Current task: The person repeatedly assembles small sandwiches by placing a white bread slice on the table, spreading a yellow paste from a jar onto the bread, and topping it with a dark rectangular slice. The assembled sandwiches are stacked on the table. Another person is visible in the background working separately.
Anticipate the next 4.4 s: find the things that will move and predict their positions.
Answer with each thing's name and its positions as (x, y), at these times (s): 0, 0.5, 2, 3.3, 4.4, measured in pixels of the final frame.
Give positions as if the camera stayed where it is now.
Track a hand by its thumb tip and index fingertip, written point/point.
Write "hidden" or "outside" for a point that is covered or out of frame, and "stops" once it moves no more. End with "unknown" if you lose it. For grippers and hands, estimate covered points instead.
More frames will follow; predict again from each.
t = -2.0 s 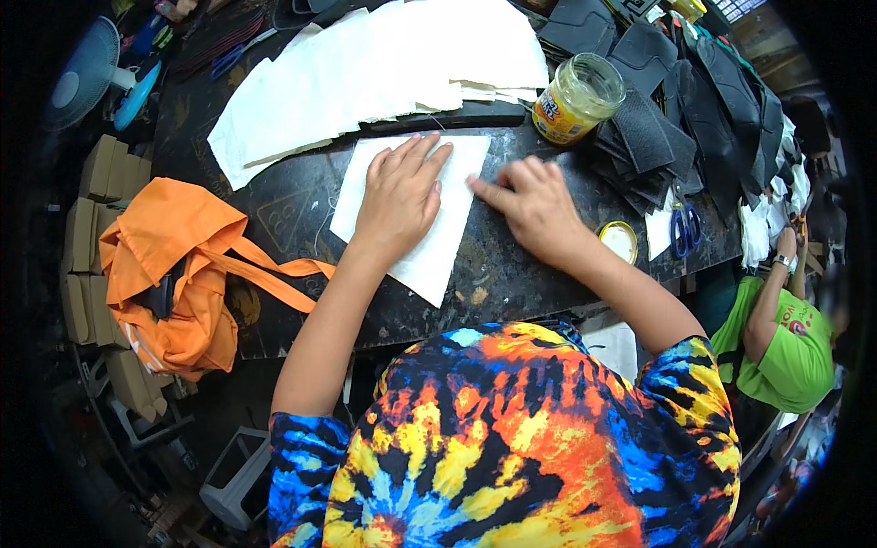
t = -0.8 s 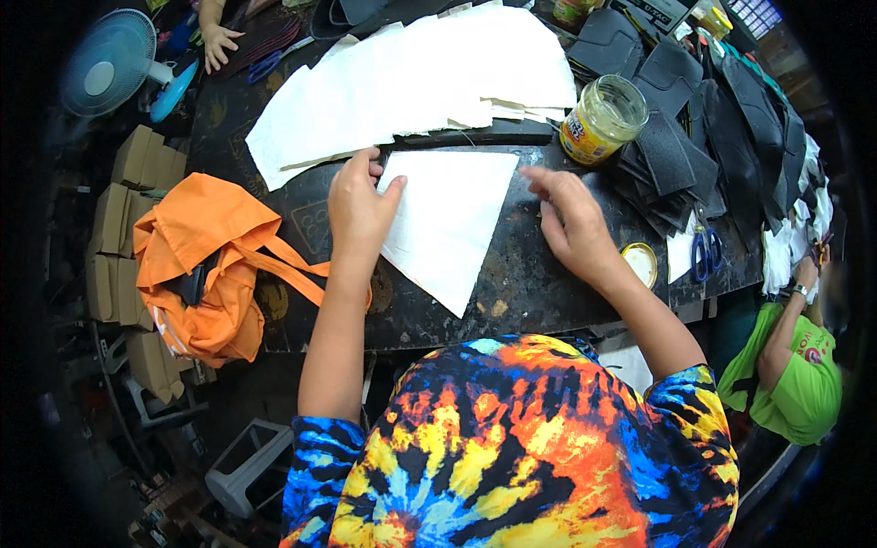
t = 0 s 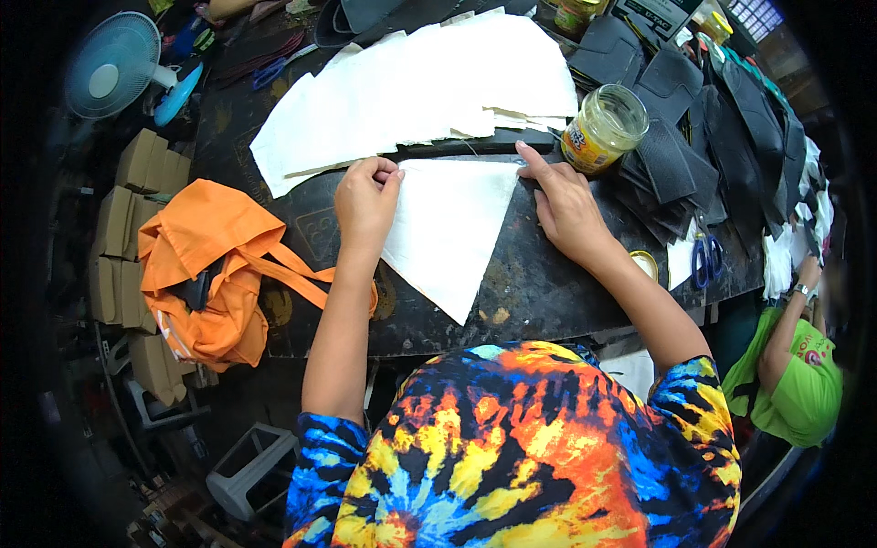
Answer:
left hand: (398, 174)/(390, 172) (385, 177)/(379, 180) (464, 195)/(474, 168) (476, 193)/(501, 165) (471, 182)/(491, 154)
right hand: (544, 196)/(521, 142) (547, 197)/(522, 142) (597, 163)/(625, 108) (524, 237)/(498, 229) (510, 287)/(468, 273)

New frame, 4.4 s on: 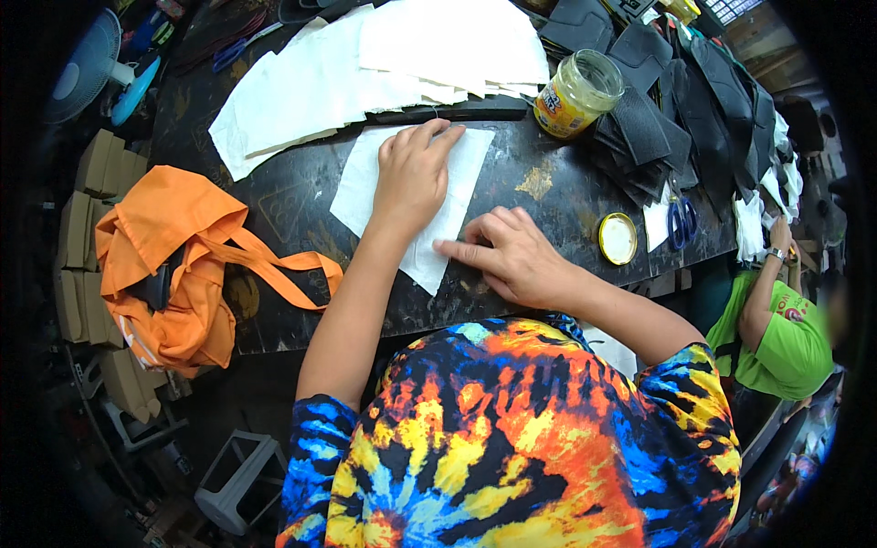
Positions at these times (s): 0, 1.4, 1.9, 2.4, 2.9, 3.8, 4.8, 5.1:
white fabric sheet: (412, 203) (412, 203) (435, 208) outside (397, 50) (412, 50) stops
black leather rectangle: hidden hidden hidden hidden hidden hidden (622, 204) (589, 180)
left hand: (439, 157)/(458, 128) (438, 158)/(449, 128) (382, 168)/(371, 159) outside (315, 26)/(317, 6) (347, 5)/outside (591, 197)/(624, 162) (573, 196)/(559, 149)
right hand: (484, 265)/(439, 250) (501, 206)/(475, 189) (506, 219)/(482, 179) (408, 323)/(364, 283) (486, 254)/(473, 180) (561, 230)/(573, 158) (606, 120)/(618, 76) (543, 132)/(569, 90)

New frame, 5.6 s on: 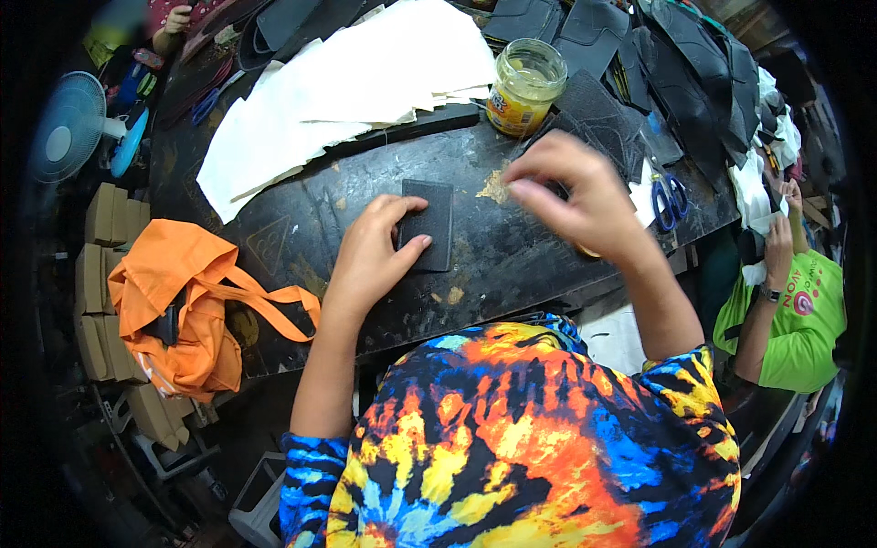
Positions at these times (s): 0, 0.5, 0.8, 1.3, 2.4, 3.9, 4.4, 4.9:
black leather rectangle: (426, 225) (420, 226) (421, 223) (345, 201) stops
black leather rectangle: hidden (595, 186) (595, 186) (589, 183) (452, 225) (319, 206) stops
black leather rectangle: hidden hidden hidden hidden (585, 170) (586, 170) (480, 212) (441, 219)
left hand: (417, 241)/(420, 203) (426, 237)/(424, 197) (419, 237)/(415, 198) (392, 219)/(372, 181) (435, 245)/(438, 213) (348, 250)/(293, 193) (454, 239)/(387, 172) (430, 221)/(393, 151)
right hand: (521, 196)/(513, 176) (473, 215)/(448, 203) (480, 282)/(453, 273) (585, 186)/(599, 127) (518, 117)/(539, 68) (599, 193)/(624, 133) (505, 231)/(520, 148) (509, 125)/(529, 74)

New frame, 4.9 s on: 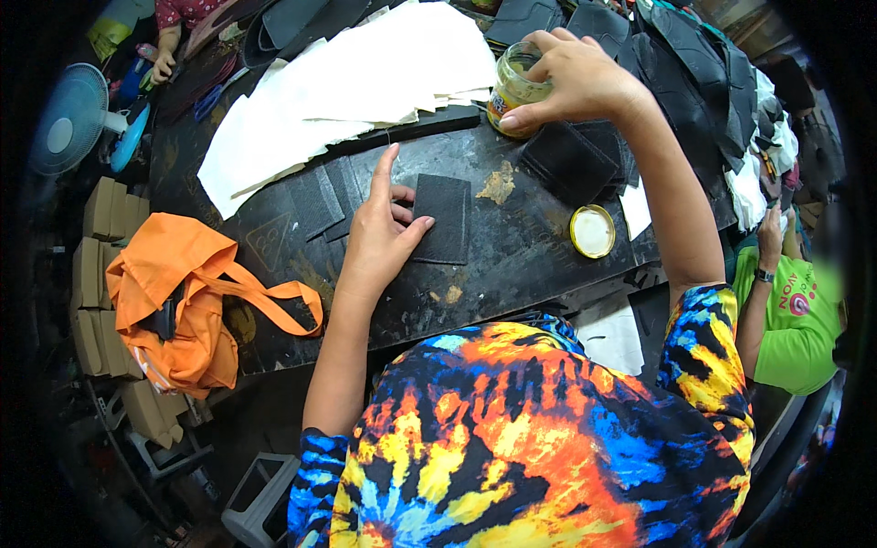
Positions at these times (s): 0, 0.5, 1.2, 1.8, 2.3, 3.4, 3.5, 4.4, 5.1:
black leather rectangle: (440, 219) (446, 223) (431, 210) (433, 211) (300, 213) stops
black leather rectangle: hidden hidden hidden (570, 162) (570, 162) (425, 206) (425, 207) stops
black leather rectangle: hidden hidden hidden hidden hidden (482, 222) (482, 222) (509, 211) (513, 197)
left hand: (428, 220)/(394, 149) (429, 225)/(410, 162) (418, 218)/(421, 185) (422, 214)/(423, 180) (288, 211)/(276, 191) (412, 205)/(401, 151) (412, 208)/(402, 159) (412, 222)/(413, 191) (422, 225)/(416, 191)
right hand: (509, 126)/(531, 76) (525, 187)/(503, 127) (505, 196)/(491, 180) (482, 268)/(457, 258) (500, 241)/(480, 202) (510, 129)/(537, 74) (508, 131)/(536, 76) (507, 195)/(488, 153) (487, 253)/(458, 243)

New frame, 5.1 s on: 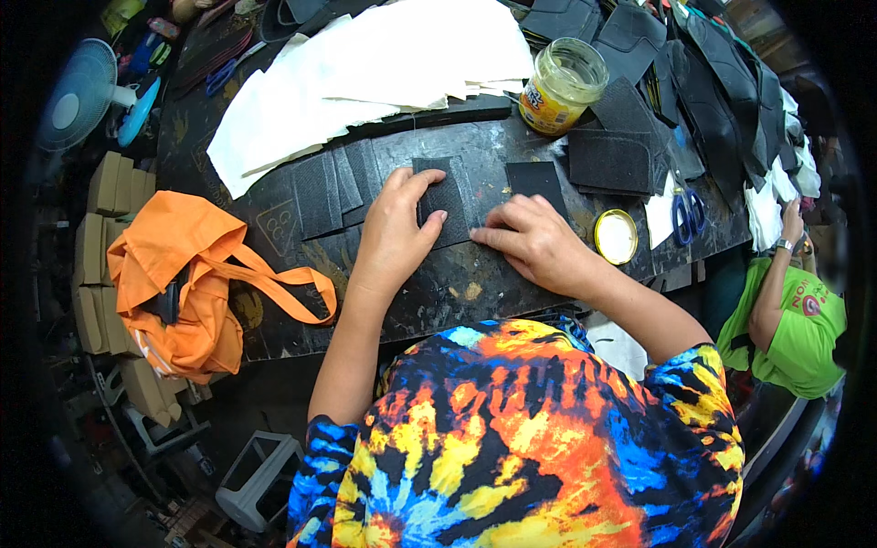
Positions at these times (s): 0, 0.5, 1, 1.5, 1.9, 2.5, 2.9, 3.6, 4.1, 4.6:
black leather rectangle: (443, 201) (304, 200) stops
black leather rectangle: (536, 192) (534, 201) (494, 195) (455, 192) (453, 197) (454, 195) (441, 191) (286, 198) stops
black leather rectangle: (610, 160) (610, 160) (610, 160) (610, 160) (610, 160) (610, 160) (610, 160) (608, 162) (534, 206) (427, 171)
left hand: (441, 214)/(437, 178) (284, 190)/(270, 164) (481, 194)/(463, 151) (437, 206)/(447, 177) (441, 213)/(451, 171) (442, 212)/(450, 171) (417, 208)/(429, 173) (368, 208)/(358, 170) (508, 203)/(509, 156) (402, 171)/(404, 144)
right hand: (505, 247)/(477, 235) (536, 226)/(545, 144) (510, 239)/(496, 147) (510, 178)/(490, 159) (506, 187)/(483, 169) (487, 263)/(464, 242) (499, 252)/(469, 231) (622, 170)/(635, 110) (568, 174)/(555, 100) (537, 109)/(570, 70)

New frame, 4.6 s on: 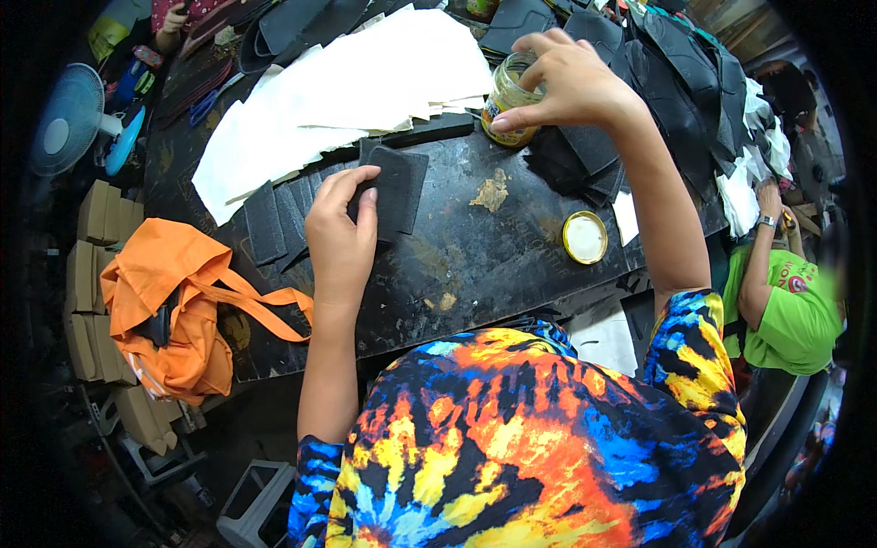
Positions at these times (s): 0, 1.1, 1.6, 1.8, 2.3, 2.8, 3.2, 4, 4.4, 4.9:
black leather rectangle: (396, 190) (443, 205) (249, 231) stops
black leather rectangle: (367, 158) (367, 158) (367, 158) (367, 158) (427, 200) (429, 200) (432, 201) (229, 231) stops
left hand: (374, 192)/(375, 167) (428, 205)/(435, 178) (239, 237)/(230, 213) (332, 207)/(314, 178) (416, 210)/(412, 180) (420, 210)/(419, 183) (421, 210)/(421, 184) (220, 243)/(215, 223) (212, 235)/(203, 202) (487, 220)/(493, 166)
right hand: (499, 123)/(531, 82) (485, 267)/(456, 254) (463, 254)/(436, 215) (484, 194)/(485, 154) (507, 112)/(537, 76) (485, 190)/(464, 176) (470, 249)/(442, 238) (453, 271)/(432, 223) (532, 193)/(538, 136) (572, 197)/(562, 107)

